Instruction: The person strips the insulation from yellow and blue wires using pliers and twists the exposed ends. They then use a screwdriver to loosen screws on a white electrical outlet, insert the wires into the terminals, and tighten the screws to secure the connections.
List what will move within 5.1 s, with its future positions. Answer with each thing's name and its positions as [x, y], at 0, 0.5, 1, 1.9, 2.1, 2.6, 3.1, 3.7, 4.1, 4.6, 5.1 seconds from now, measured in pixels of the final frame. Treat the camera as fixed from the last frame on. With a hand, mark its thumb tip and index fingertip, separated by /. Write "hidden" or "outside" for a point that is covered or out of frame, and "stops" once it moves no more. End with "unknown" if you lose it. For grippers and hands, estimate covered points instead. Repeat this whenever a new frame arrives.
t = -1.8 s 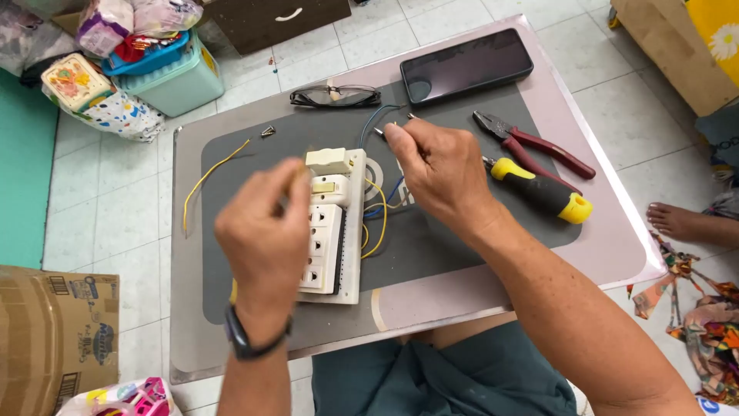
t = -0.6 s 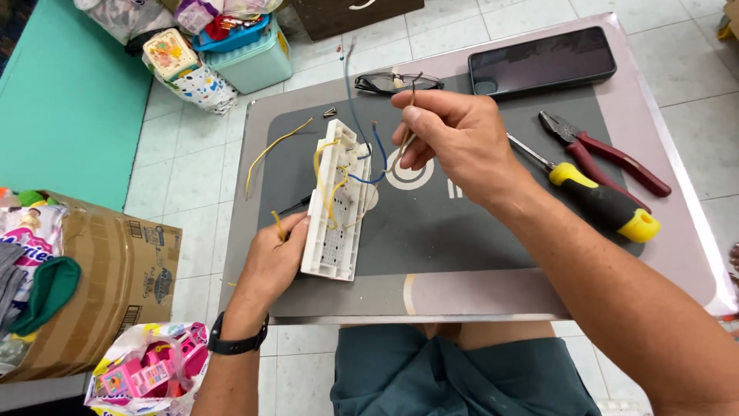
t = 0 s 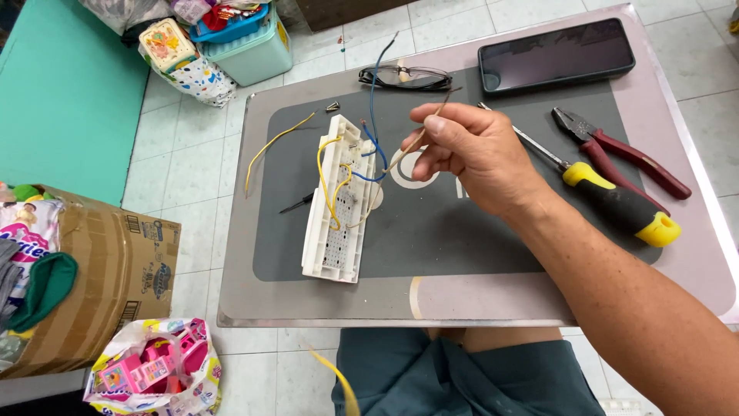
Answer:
short yellow wire: [279, 288] [282, 366] [343, 264] [327, 260] [322, 244] [311, 210] [314, 214] [348, 253] [371, 238] [361, 247] [367, 250]
right hand: [428, 123]/[411, 120] [369, 156]/[366, 140] [374, 107]/[372, 100] [397, 111]/[383, 108] [405, 146]/[382, 146] [385, 177]/[369, 159] [383, 183]/[372, 166] [380, 185]/[414, 208] [386, 188]/[372, 183] [375, 198]/[357, 196] [382, 197]/[366, 193]

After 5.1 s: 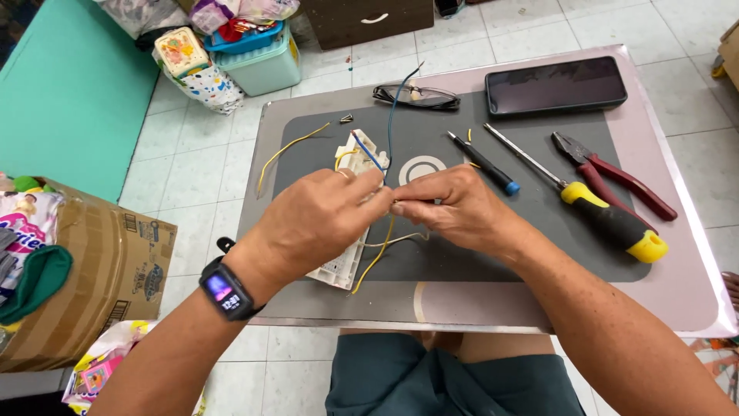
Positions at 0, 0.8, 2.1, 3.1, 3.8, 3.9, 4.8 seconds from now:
short yellow wire: [381, 252] [392, 249] [380, 223] [378, 207] [417, 228] [413, 229] [410, 216]
left hand: [369, 198]/[385, 195] [379, 195]/[379, 206] [337, 282]/[335, 278] [333, 279]/[346, 282] [402, 307]/[386, 339] [397, 307]/[380, 342] [289, 222]/[290, 226]
right hand: [397, 204]/[383, 199] [401, 198]/[387, 195] [421, 161]/[419, 172] [435, 147]/[428, 146] [432, 141]/[426, 146] [429, 143]/[422, 145] [414, 170]/[408, 167]

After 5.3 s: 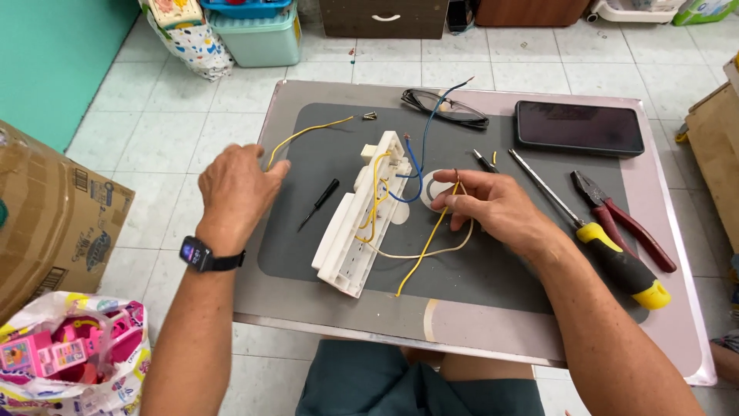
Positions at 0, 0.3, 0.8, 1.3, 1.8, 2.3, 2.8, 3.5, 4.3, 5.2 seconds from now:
short yellow wire: [430, 239] [429, 235] [441, 242] [458, 248] [476, 259] [465, 273] [461, 296] [462, 301] [464, 295] [470, 299]
short yellow wire: [303, 131] [301, 133] [237, 211] [334, 255] [428, 299] [456, 295] [447, 329] [438, 350] [419, 347] [405, 309]
left hand: [282, 164]/[261, 158] [268, 161]/[267, 173] [185, 187]/[200, 205] [328, 194]/[328, 184] [451, 253]/[464, 237] [444, 226]/[442, 222] [446, 273]/[429, 241] [460, 308]/[448, 333] [435, 306]/[445, 322] [410, 312]/[410, 320]
right hand: [448, 201]/[434, 174] [452, 193]/[437, 170] [462, 187]/[442, 186] [473, 182]/[459, 182] [478, 186]/[461, 177] [455, 226]/[445, 217] [453, 251]/[448, 268] [447, 271]/[456, 282] [447, 261]/[459, 274] [448, 261]/[461, 273]

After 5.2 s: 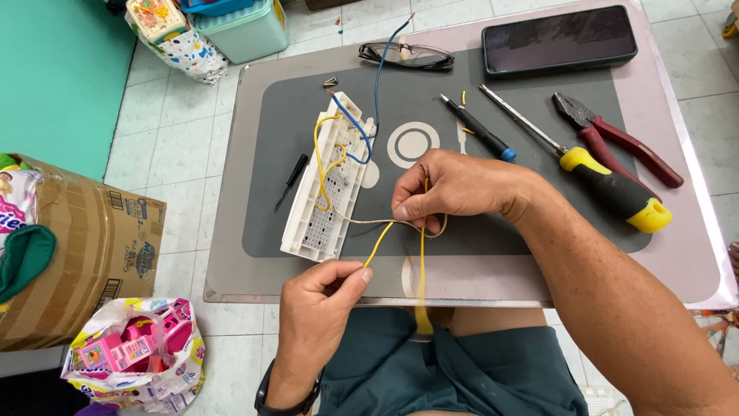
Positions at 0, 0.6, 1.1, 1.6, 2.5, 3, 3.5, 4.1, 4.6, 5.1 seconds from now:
short yellow wire: [423, 252] [420, 251] [409, 215] [388, 156] [403, 144] [425, 153] [415, 158] [413, 153] [410, 151] [416, 157]
short yellow wire: [363, 272] [352, 274] [327, 260] [326, 5] [390, 50] [418, 73] [399, 70] [376, 97] [366, 131] [370, 132]
left hand: [366, 273]/[368, 281] [343, 285]/[348, 284] [317, 285]/[321, 273] [351, 19]/[346, 34] [402, 59]/[394, 77] [420, 73]/[414, 104] [388, 62]/[410, 49] [376, 92]/[388, 63] [406, 104]/[395, 80] [428, 84]/[424, 110]
right hand: [396, 217]/[411, 228] [399, 207]/[408, 218] [405, 177]/[403, 178] [416, 126]/[405, 109] [431, 106]/[429, 64] [436, 87]/[429, 71] [426, 97]/[418, 68] [418, 97]/[411, 71] [413, 108]/[404, 136] [411, 115]/[419, 147]

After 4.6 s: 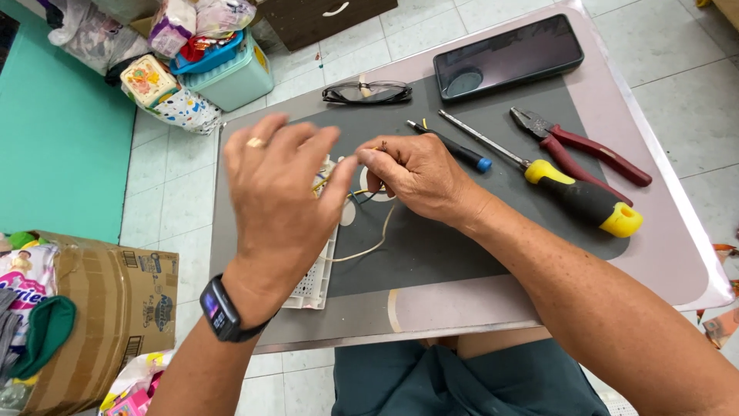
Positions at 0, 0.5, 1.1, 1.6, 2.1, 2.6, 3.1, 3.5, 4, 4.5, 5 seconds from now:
short yellow wire: [369, 192] [373, 199] [372, 200] [377, 204] [373, 198] [371, 190] hidden hidden hidden [401, 132] [390, 135]
short yellow wire: [323, 180] [324, 184] [326, 185] [348, 150] [353, 148] [351, 163] [349, 178] [321, 210] [285, 252] [311, 239] [297, 249]
left hand: [351, 154]/[336, 135] [370, 131]/[372, 154] [349, 131]/[361, 130] [345, 144]/[359, 123] [346, 157]/[349, 103] [361, 151]/[363, 138] [342, 160]/[364, 136] [345, 160]/[331, 179] [356, 161]/[352, 167] [348, 183]/[336, 212] [335, 172]/[332, 185]
right hand: [364, 153]/[362, 178] [361, 161]/[375, 189] [361, 160]/[347, 169] [370, 150]/[354, 139] [365, 157]/[353, 134] [364, 164]/[352, 149] [360, 164]/[356, 168] [363, 171]/[358, 167] [372, 171]/[355, 160] [362, 172]/[347, 167] [367, 173]/[352, 162]

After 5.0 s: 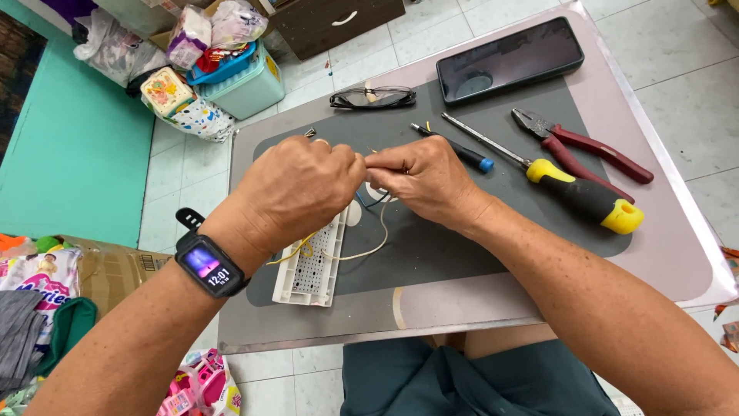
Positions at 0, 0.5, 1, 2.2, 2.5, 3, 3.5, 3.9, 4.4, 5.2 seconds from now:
short yellow wire: [391, 134] [381, 137] [372, 139] [378, 167] [388, 167] [396, 165] [389, 168] stops
short yellow wire: [303, 243] [299, 234] [329, 185] [348, 177] [352, 167] [353, 163] [347, 169] stops
left hand: [338, 170]/[336, 182] [352, 172]/[342, 197] [206, 210]/[223, 228] [244, 269]/[254, 269] [230, 271]/[242, 275] [224, 272]/[235, 277] stops
right hand: [369, 171]/[355, 160] [365, 170]/[354, 162] [384, 135]/[382, 141] [404, 125]/[400, 139] [410, 122]/[404, 137] stops

